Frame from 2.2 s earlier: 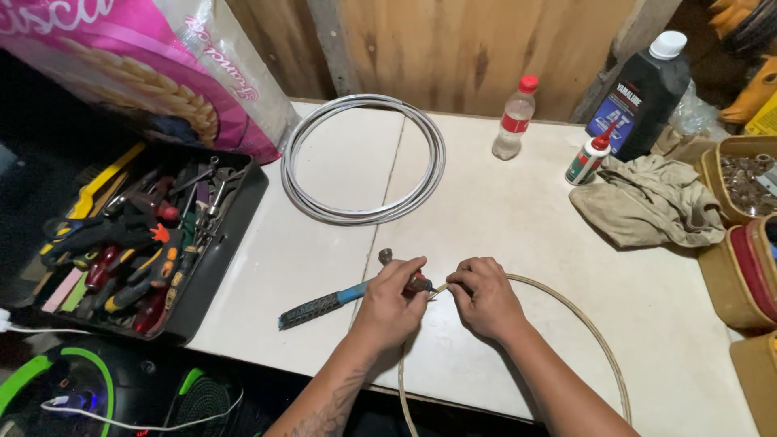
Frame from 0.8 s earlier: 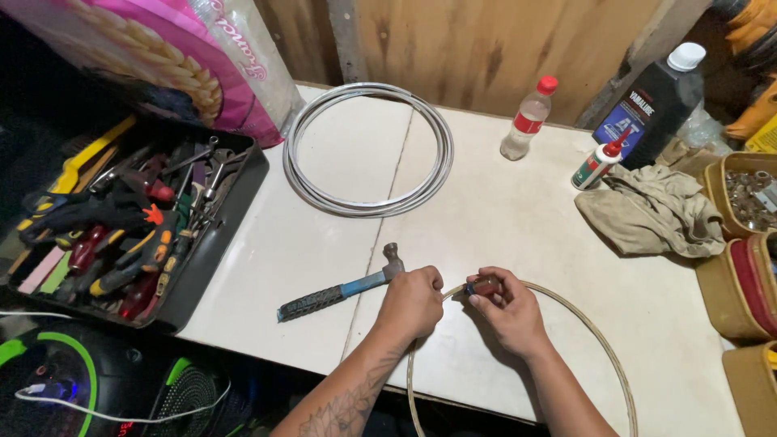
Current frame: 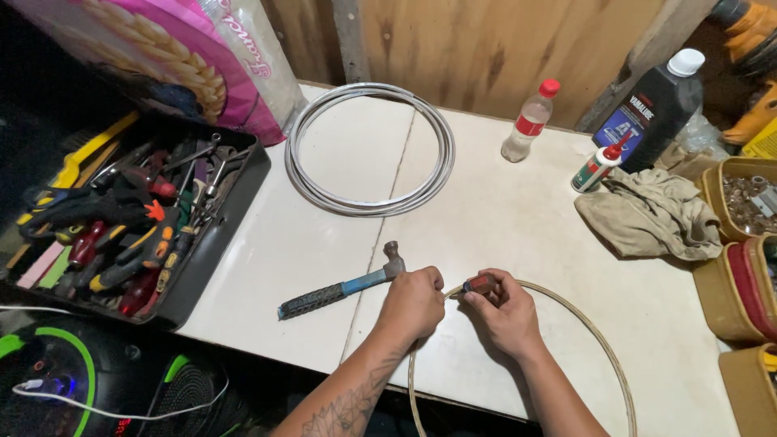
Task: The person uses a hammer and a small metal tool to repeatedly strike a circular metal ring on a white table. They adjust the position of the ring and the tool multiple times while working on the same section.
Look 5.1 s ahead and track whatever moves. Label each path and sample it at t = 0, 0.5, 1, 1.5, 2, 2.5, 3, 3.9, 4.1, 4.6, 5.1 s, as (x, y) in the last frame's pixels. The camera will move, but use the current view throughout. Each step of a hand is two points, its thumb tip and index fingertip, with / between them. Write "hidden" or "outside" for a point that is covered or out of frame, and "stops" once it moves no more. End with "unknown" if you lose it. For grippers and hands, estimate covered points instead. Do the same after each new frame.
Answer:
stubby red-handled screwdriver: (477, 284) (481, 283) (479, 288) (477, 290) (477, 291) (476, 297) (475, 300) (474, 301) stops
thin brass-colored open metal ring: (575, 310) (575, 311) (589, 282) (587, 280) (586, 279) (587, 278) (584, 277) (584, 278) (584, 278) (583, 277) (580, 286)
left hand: (437, 293)/(439, 293) (437, 294)/(439, 292) (441, 301)/(443, 300) (442, 301)/(442, 301) (443, 302)/(443, 302) (443, 302)/(443, 301) (443, 302)/(442, 303) (442, 302)/(441, 303) (443, 304)/(442, 303) (445, 304)/(440, 308) (322, 313)/(327, 284)
right hand: (470, 295)/(479, 275) (469, 294)/(484, 274) (471, 298)/(477, 278) (471, 301)/(475, 280) (470, 302)/(476, 281) (470, 308)/(474, 287) (469, 312)/(474, 290) (467, 313)/(470, 292) (467, 315)/(469, 293) (470, 311)/(471, 288) (475, 314)/(463, 288)

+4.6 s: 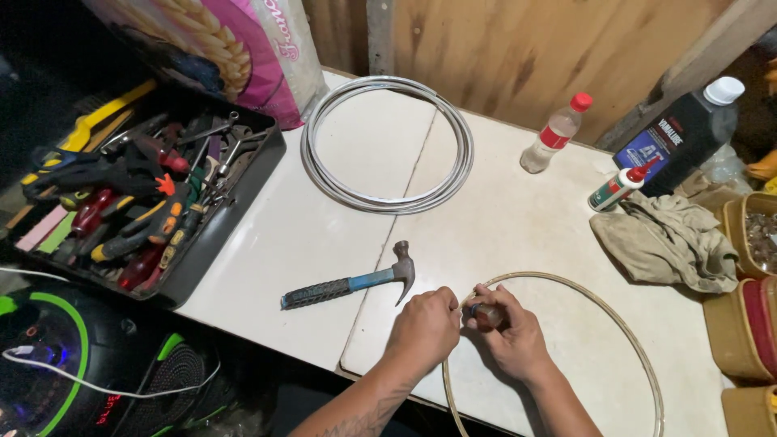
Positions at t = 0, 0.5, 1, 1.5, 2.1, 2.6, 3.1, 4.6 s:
claw hammer with blue and black handle: (352, 284) (351, 286) (408, 301) (450, 325) (441, 323) (442, 287) (444, 285) (447, 283)
stubby red-handled screwdriver: (483, 314) (480, 310) (479, 307) (480, 311) (476, 306) (482, 297) (487, 307) (490, 298)
thin brass-colored open metal ring: (597, 297) (593, 307) (593, 307) (593, 307) (593, 307) (593, 311) (590, 311) (591, 320)
left hand: (457, 312)/(451, 315) (330, 308)/(337, 278) (408, 324)/(407, 312) (425, 366)/(446, 319) (425, 358)/(437, 318) (457, 322)/(448, 292) (453, 314)/(443, 292) (453, 305)/(444, 291)
right hand: (481, 321)/(485, 298) (485, 325)/(476, 297) (483, 323)/(469, 303) (474, 316)/(474, 312) (470, 314)/(483, 317) (469, 309)/(473, 285) (476, 322)/(486, 299) (484, 305)/(487, 293)

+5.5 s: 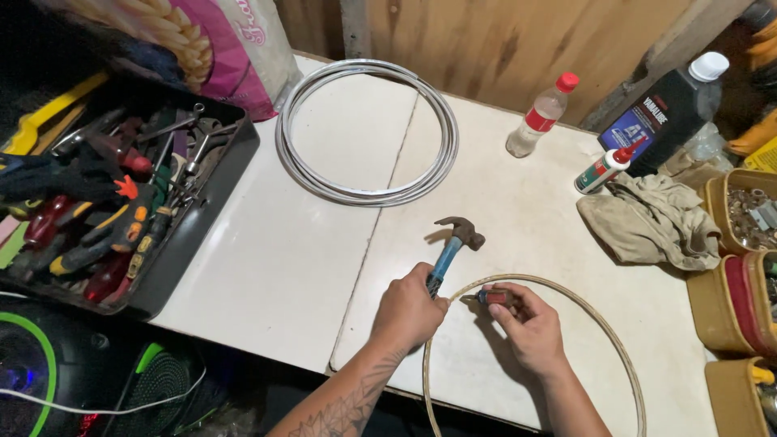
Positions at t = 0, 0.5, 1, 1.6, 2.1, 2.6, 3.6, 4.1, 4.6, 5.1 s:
claw hammer with blue and black handle: (437, 274) (437, 274) (437, 275) (439, 275) (439, 275) (439, 274) (439, 277) (436, 282) (475, 300) (465, 297)
stubby red-handled screwdriver: (492, 297) (489, 298) (490, 298) (489, 294) (490, 292) (491, 291) (483, 283) (479, 285) (486, 293) (483, 286)
thin brass-colored open metal ring: (580, 301) (580, 301) (581, 297) (582, 288) (584, 288) (585, 289) (597, 291) (614, 314) stops
left hand: (445, 300)/(434, 280) (445, 300)/(434, 280) (444, 300)/(435, 279) (445, 301)/(436, 283) (446, 301)/(436, 282) (445, 301)/(437, 280) (449, 303)/(439, 287) (445, 299)/(436, 275) (451, 335)/(473, 293) (447, 329)/(461, 292)
right hand: (493, 307)/(493, 288) (490, 309)/(492, 289) (485, 310)/(486, 289) (482, 305)/(482, 285) (482, 303)/(484, 282) (484, 302)/(487, 280) (471, 291)/(477, 274) (465, 295)/(472, 273) (471, 296)/(475, 289) (474, 291)/(478, 288)

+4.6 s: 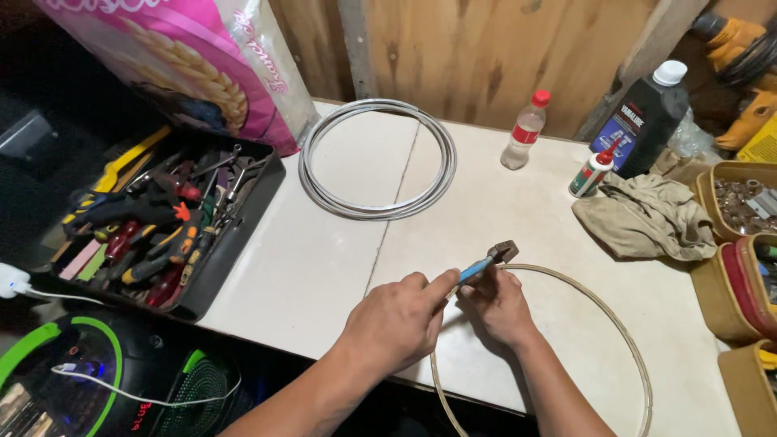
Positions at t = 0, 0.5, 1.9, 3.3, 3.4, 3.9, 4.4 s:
claw hammer with blue and black handle: (456, 279) (448, 278) (402, 280) stops
stubby red-handled screwdriver: (478, 284) (476, 279) (480, 280) (492, 307) stops
thin brass-colored open metal ring: (585, 290) (585, 290) (578, 284) (598, 228) stops
left hand: (436, 310)/(454, 273) (432, 305)/(444, 274) (411, 298)/(401, 283) (465, 303)/(452, 322) (462, 308)/(451, 315) (458, 311)/(453, 317) (456, 309)/(452, 317)
right hand: (464, 288)/(468, 282) (468, 284)/(472, 281) (469, 290)/(475, 273) (485, 316)/(495, 293) (484, 315)/(495, 292) (479, 316)/(489, 294) (483, 321)/(484, 293)

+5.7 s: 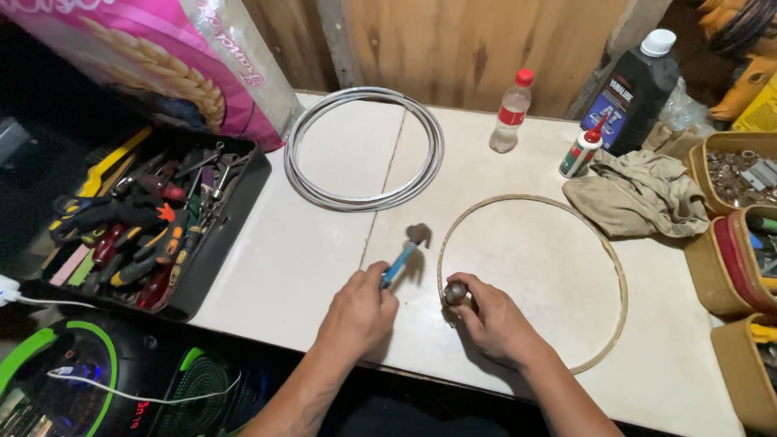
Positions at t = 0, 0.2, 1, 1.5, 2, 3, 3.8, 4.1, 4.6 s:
claw hammer with blue and black handle: (387, 278) (417, 301) (414, 322) (400, 326) (381, 298) (384, 305) stops
stubby red-handled screwdriver: (455, 293) (452, 291) (453, 296) (452, 297) (456, 287) (430, 325) (419, 322) stops
thin brass-colored open metal ring: (575, 212) (575, 212) (575, 212) (575, 212) (575, 212) (538, 228) (543, 236) stops
left hand: (387, 291)/(387, 266) (418, 319)/(421, 284) (408, 347)/(410, 305) (397, 345)/(398, 316) (401, 319)/(392, 297) (439, 338)/(440, 311) (423, 332)/(426, 311) stops
right hand: (463, 308)/(449, 285) (459, 306)/(446, 288) (460, 308)/(445, 299) (461, 310)/(441, 290) (455, 303)/(453, 273) (542, 251)/(550, 222) (560, 255)/(560, 237) stops

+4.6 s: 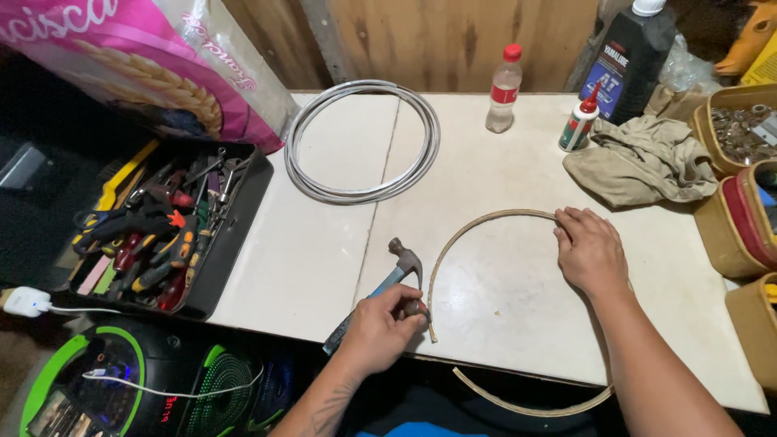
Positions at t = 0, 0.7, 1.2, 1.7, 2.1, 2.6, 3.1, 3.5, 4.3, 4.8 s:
stubby red-handled screwdriver: (413, 308) (414, 329) (413, 329) (435, 319) (378, 267) (362, 252) stops
thin brass-colored open metal ring: (539, 212) (539, 212) (539, 213) (541, 215) (541, 215) (530, 211) (567, 232) (589, 242) (575, 230) (576, 230)
left hand: (419, 320)/(423, 299) (422, 338)/(417, 319) (423, 336)/(424, 322) (442, 330)/(442, 306) (387, 272)/(385, 251) (413, 322)/(415, 300) (437, 331)/(442, 315) (437, 333)/(441, 320) (439, 339)/(438, 320) (437, 332)/(439, 318)
right hand: (559, 231)/(558, 213) (559, 231)/(559, 213) (559, 231)/(559, 213) (559, 231)/(558, 214) (557, 229)/(559, 215) (535, 241)/(540, 229) (450, 330)/(443, 299) (442, 342)/(435, 313) stops

